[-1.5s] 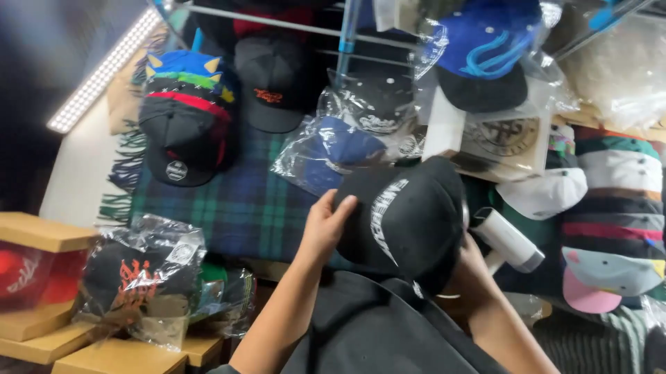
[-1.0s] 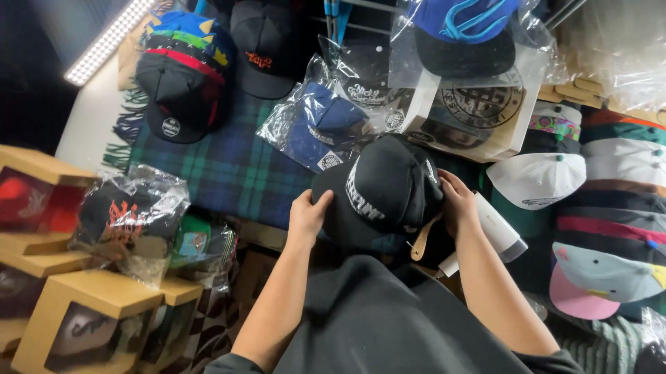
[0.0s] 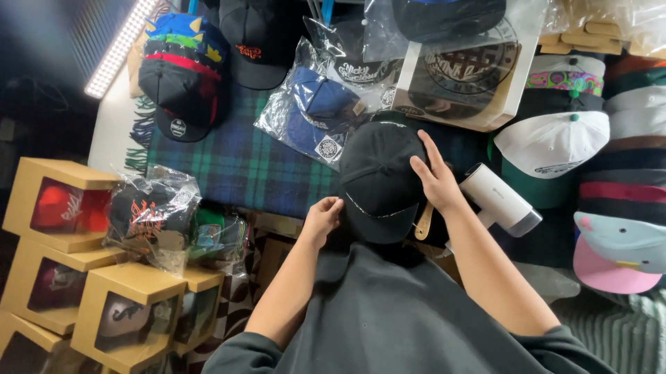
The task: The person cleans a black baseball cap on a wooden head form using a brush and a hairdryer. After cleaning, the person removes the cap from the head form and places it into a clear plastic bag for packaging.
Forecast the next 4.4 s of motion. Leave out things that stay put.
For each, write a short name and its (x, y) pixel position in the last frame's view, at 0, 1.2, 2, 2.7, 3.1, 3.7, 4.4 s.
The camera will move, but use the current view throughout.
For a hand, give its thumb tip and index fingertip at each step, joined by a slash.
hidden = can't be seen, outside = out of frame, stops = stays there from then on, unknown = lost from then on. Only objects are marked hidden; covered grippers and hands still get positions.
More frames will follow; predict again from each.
black baseball cap with white lettering: (381, 181) (379, 181) (378, 181) (399, 177) (391, 173) (373, 170) (368, 187)
wooden brush: (425, 219) (435, 202) (445, 198) (470, 174) (438, 127) (355, 106) (285, 151)
left hand: (343, 200)/(343, 201) (348, 201)/(348, 203) (349, 202)/(346, 189) (378, 149)/(378, 125) (364, 146)/(367, 125) (338, 164)/(339, 145) (341, 210)/(345, 207)
right hand: (416, 157)/(423, 131) (430, 238)/(440, 221) (438, 231)/(442, 212) (454, 215)/(465, 193) (444, 161)/(442, 142) (413, 137)/(402, 124) (342, 131)/(347, 138)

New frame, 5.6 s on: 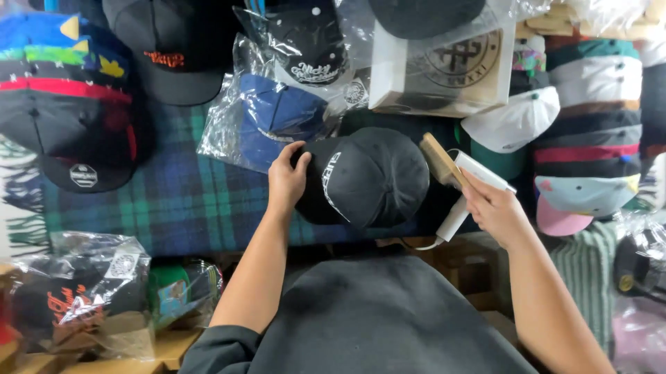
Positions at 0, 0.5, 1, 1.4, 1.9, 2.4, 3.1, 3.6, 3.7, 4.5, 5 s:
black baseball cap with white lettering: (366, 179) (366, 191) (368, 186) (370, 186) (371, 190) (367, 186) (423, 190) (413, 190) (411, 190) (416, 197) (423, 193)
wooden brush: (444, 163) (441, 177) (389, 210) (375, 205) (424, 226) (421, 235) (433, 206) (427, 153) (431, 184) (402, 271) (423, 213)
left hand: (306, 152)/(302, 142) (315, 225)/(310, 225) (349, 250)/(338, 241) (348, 247)/(338, 240) (356, 247)/(353, 239) (371, 249)/(362, 250) (421, 176)/(423, 145) (414, 175)/(417, 140) (412, 172)/(414, 137) (403, 161)/(400, 129) (412, 175)/(411, 141)
right hand: (466, 187)/(461, 172) (453, 210)/(452, 191) (423, 228)/(411, 222) (409, 221)/(401, 218) (427, 261)/(433, 237) (432, 273)/(436, 250) (435, 243)/(444, 220) (424, 192)/(433, 169) (425, 222)/(436, 203) (408, 305)/(409, 286) (414, 247)/(426, 224)

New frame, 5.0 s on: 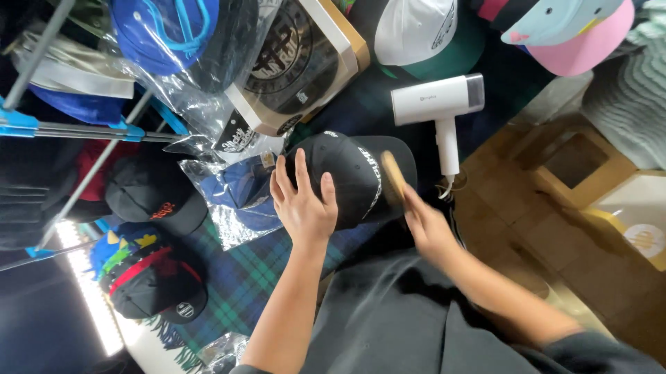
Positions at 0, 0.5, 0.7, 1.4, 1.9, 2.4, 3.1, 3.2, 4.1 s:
black baseball cap with white lettering: (349, 180) (349, 176) (343, 178) (344, 186) (340, 189) (336, 190) (334, 185) (335, 184) (348, 171)
wooden brush: (394, 178) (403, 202) (378, 160) (328, 128) (411, 158) (399, 198) (364, 229) (403, 193) (390, 121)
left hand: (326, 176)/(300, 152) (325, 173)/(299, 151) (322, 174)/(296, 151) (301, 183)/(295, 164) (310, 182)/(298, 164) (307, 183)/(297, 163) (308, 182)/(296, 161) stops
right hand: (410, 213)/(404, 185) (429, 238)/(415, 211) (406, 197)/(395, 171) (359, 143)/(342, 122) (427, 192)/(419, 169) (412, 232)/(403, 211) (384, 209)/(382, 212) (435, 176)/(429, 180) (427, 119)/(418, 115)

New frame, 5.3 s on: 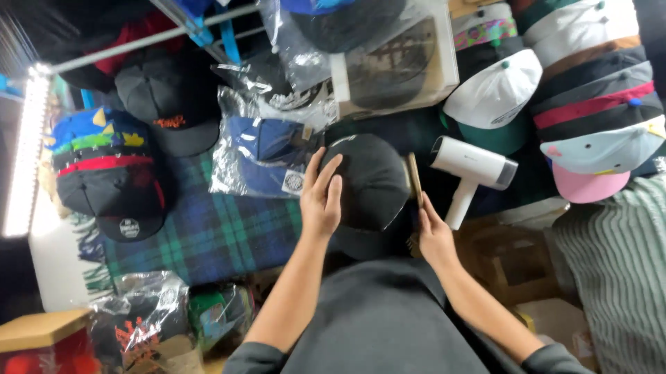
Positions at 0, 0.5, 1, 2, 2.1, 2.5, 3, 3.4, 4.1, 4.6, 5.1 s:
black baseball cap with white lettering: (366, 191) (360, 197) (366, 195) (371, 192) (370, 192) (363, 196) (365, 198) (384, 199) (379, 196) stops
wooden brush: (415, 184) (354, 167) (316, 175) (373, 160) (399, 186) (423, 201) (424, 210) stops
white handheld hairdryer: (472, 169) (472, 169) (472, 169) (472, 169) (472, 169) (472, 169) (475, 169) (484, 169) (459, 156) (438, 164) (403, 138)
left hand: (335, 178)/(339, 157) (336, 230)/(313, 202) (345, 239)/(347, 234) (346, 238)/(343, 239) (345, 237)/(344, 238) (343, 238)/(343, 233) (332, 236)/(322, 228) (369, 190)/(362, 169) (366, 189)/(359, 165) (364, 190)/(356, 168) (364, 192)/(355, 171)
right hand: (422, 211)/(424, 191) (415, 194)/(412, 180) (431, 188)/(421, 168) (432, 170)/(429, 159) (447, 210)/(441, 200) (418, 208)/(418, 210) (451, 209)/(472, 210) (475, 208)/(494, 189) (467, 200)/(476, 170) (451, 219)/(460, 171) (444, 184)/(435, 137)

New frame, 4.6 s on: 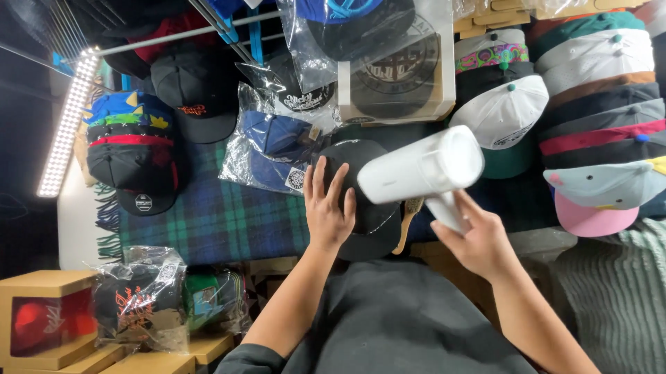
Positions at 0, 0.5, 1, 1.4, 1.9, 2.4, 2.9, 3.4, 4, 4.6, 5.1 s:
black baseball cap with white lettering: (359, 197) (360, 198) (358, 197) (361, 196) (354, 199) (339, 201) (336, 204) (376, 201) (351, 203) (356, 202) (363, 201)
white handheld hairdryer: (424, 170) (392, 141) (431, 134) (449, 195) (387, 131) (325, 114) (276, 163) (278, 213) (297, 127) (338, 132) (333, 143)
left hand: (351, 187)/(345, 165) (350, 188)/(345, 168) (348, 188)/(340, 165) (349, 190)/(341, 165) (309, 184)/(319, 163) (288, 196)/(306, 178) (278, 204)/(300, 186) (346, 225)/(349, 221) (325, 233)/(327, 240) (327, 234)/(332, 236) (335, 233)/(338, 233)
right hand: (431, 226)/(444, 180) (424, 190)/(422, 145) (447, 184)/(456, 144) (449, 234)/(461, 213) (409, 184)/(412, 141) (338, 150)/(330, 106) (272, 161)/(272, 156) (275, 211)/(275, 197) (301, 146)/(294, 115) (370, 168)/(345, 125) (366, 173)/(342, 133)

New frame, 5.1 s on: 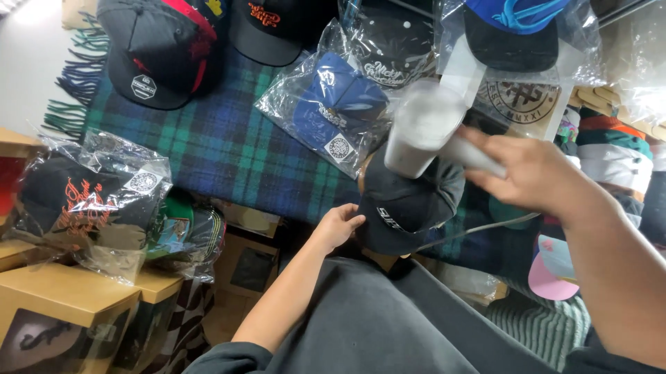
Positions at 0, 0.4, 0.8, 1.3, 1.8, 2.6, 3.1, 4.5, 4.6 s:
black baseball cap with white lettering: (408, 197) (405, 195) (409, 188) (457, 196) (440, 185) (442, 185) (457, 191) (467, 178) (469, 179)
white handheld hairdryer: (427, 132) (520, 183) (511, 210) (505, 207) (510, 186) (445, 270) (409, 269) (480, 207) (478, 193)
left hand: (364, 217)/(367, 218) (363, 217)/(364, 219) (400, 235)/(394, 238) (468, 179)/(480, 171) (444, 161)/(456, 148) (451, 174)/(458, 146) (456, 173)/(467, 146) stops
right hand: (471, 178)/(460, 129) (524, 235)/(540, 202) (502, 259)/(511, 235) (491, 248)/(497, 243) (487, 220)/(497, 222) (421, 268)/(407, 275) (384, 264)/(378, 267) (472, 230)/(469, 230) (472, 217)/(468, 216)

